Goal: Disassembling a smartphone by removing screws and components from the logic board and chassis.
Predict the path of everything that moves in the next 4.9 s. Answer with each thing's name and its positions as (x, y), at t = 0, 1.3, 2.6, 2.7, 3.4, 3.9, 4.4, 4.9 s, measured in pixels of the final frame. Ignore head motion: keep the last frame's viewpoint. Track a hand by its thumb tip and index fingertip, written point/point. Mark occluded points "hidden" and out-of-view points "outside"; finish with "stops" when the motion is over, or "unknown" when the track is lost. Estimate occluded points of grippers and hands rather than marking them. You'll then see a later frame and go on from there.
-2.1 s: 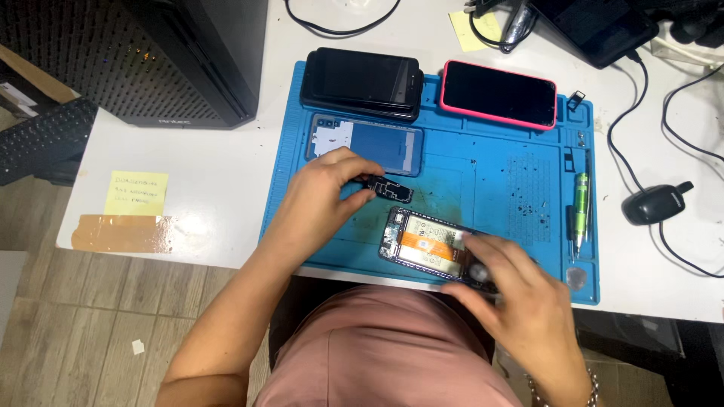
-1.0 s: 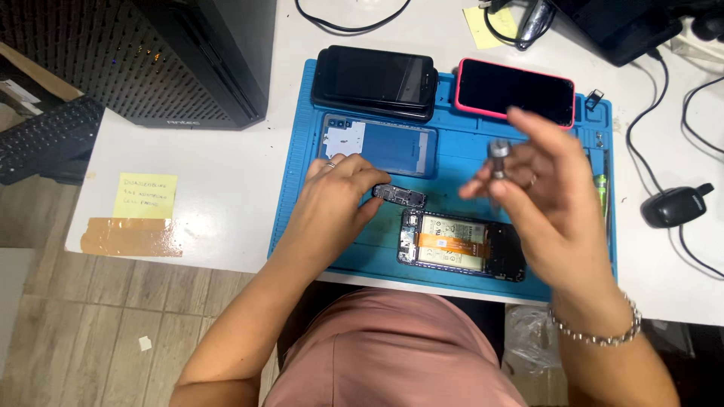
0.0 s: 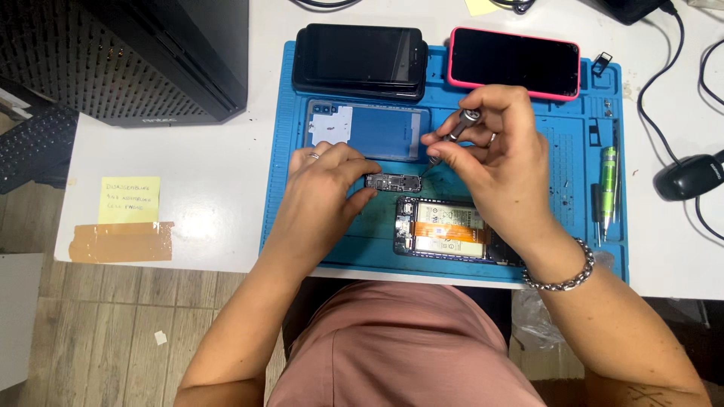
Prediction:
right hand: (430, 144)/(465, 109) (433, 144)/(468, 113) (439, 146)/(466, 100) (438, 148)/(466, 101) (434, 150)/(459, 104) (427, 150)/(467, 102) (445, 150)/(475, 108) (438, 157)/(469, 117)

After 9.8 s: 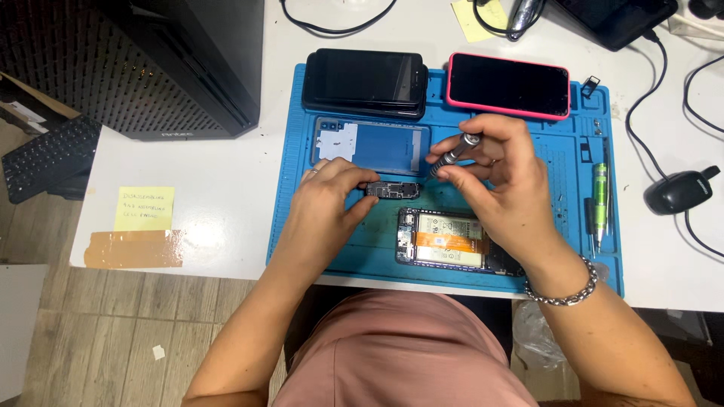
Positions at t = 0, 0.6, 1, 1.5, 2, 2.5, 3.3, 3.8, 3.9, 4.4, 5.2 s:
silver precision screwdriver: (449, 156) (448, 156) (446, 157) (449, 157) (448, 159) (447, 159) (444, 162) (455, 156) (456, 155) (440, 166) (437, 169)
right hand: (441, 173)/(465, 131) (438, 172)/(463, 132) (436, 173)/(460, 135) (438, 172)/(464, 133) (435, 173)/(461, 134) (435, 173)/(460, 135) (430, 178)/(457, 142) (431, 174)/(467, 133) (433, 173)/(466, 130) (422, 182)/(451, 142) (418, 187)/(449, 147)

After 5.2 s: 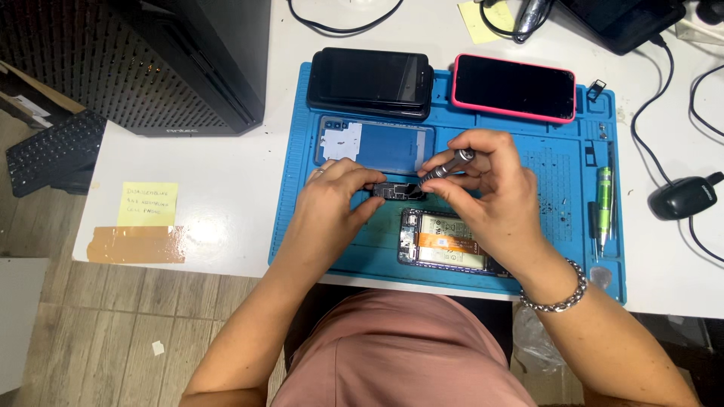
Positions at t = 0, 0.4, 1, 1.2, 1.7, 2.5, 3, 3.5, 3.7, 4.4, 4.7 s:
silver precision screwdriver: (442, 170) (442, 170) (434, 174) (431, 177) (427, 178) stops
left hand: (379, 201)/(382, 177) (379, 201)/(383, 178) (379, 202)/(382, 179) (380, 203)/(385, 180) (383, 203)/(386, 180) (388, 208)/(392, 185) stops
right hand: (423, 187)/(454, 148) (423, 187)/(454, 148) (422, 191)/(447, 152) (419, 192)/(443, 156) (415, 196)/(437, 160) (410, 195)/(443, 160) (409, 193)/(442, 158) (411, 193)/(447, 158) (410, 192)/(443, 157) stops

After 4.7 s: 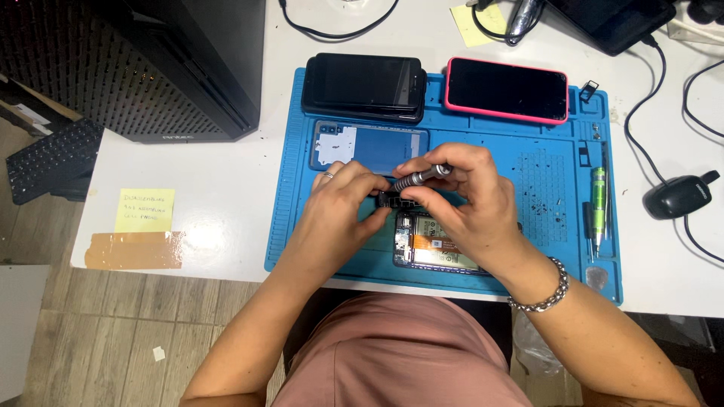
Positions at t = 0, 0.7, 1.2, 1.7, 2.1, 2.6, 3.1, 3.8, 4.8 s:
small black phone speaker cover: (399, 201) (400, 201) (399, 201) (401, 198) (398, 184) (397, 177) (399, 173) (418, 178) (425, 195)
silver precision screwdriver: (417, 179) (418, 178) (418, 178) (432, 172) (488, 151) (489, 146) (459, 172) (468, 157) (477, 176)
left hand: (385, 212)/(388, 188) (385, 211)/(388, 188) (385, 210)/(388, 189) (383, 208)/(387, 188) (373, 191)/(376, 187) (370, 186)/(373, 180) (375, 186)/(380, 180) (391, 208)/(401, 195) (403, 233)/(407, 214)
right hand: (401, 196)/(432, 160) (402, 195)/(434, 160) (402, 194)/(433, 160) (414, 191)/(452, 154) (471, 159)/(533, 127) (483, 146)/(493, 107) (428, 170)/(431, 165) (433, 162)/(434, 157) (447, 173)/(449, 166)

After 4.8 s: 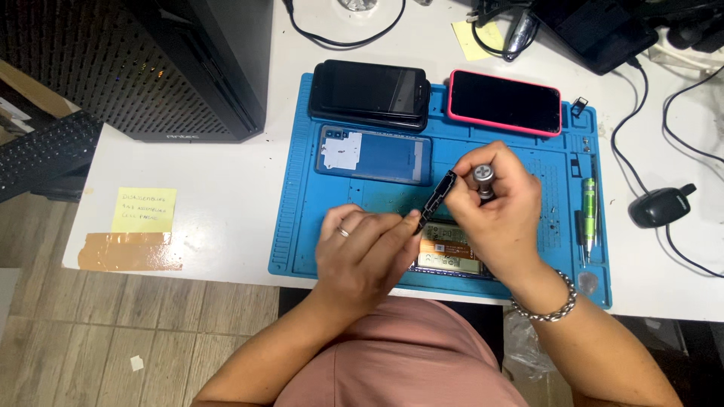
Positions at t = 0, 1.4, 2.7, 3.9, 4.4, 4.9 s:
small black phone speaker cover: (436, 200) (406, 189) (444, 167) stops
silver precision screwdriver: (484, 183) (592, 225) (585, 269) (583, 232) (547, 247) (530, 253)
opened phone chassis with exposed battery: (456, 249) (456, 249) (456, 249) (448, 258) (440, 255) (437, 254)
left hand: (415, 236)/(420, 218) (390, 211)/(385, 202) (442, 229)/(438, 213) (473, 300)/(482, 232) (492, 282)/(506, 222) (488, 282)/(496, 224)
right hand: (455, 180)/(457, 173) (586, 225)/(620, 185) (572, 270)/(623, 251) (562, 234)/(632, 212) (524, 257)/(588, 225) (512, 266)/(567, 236)

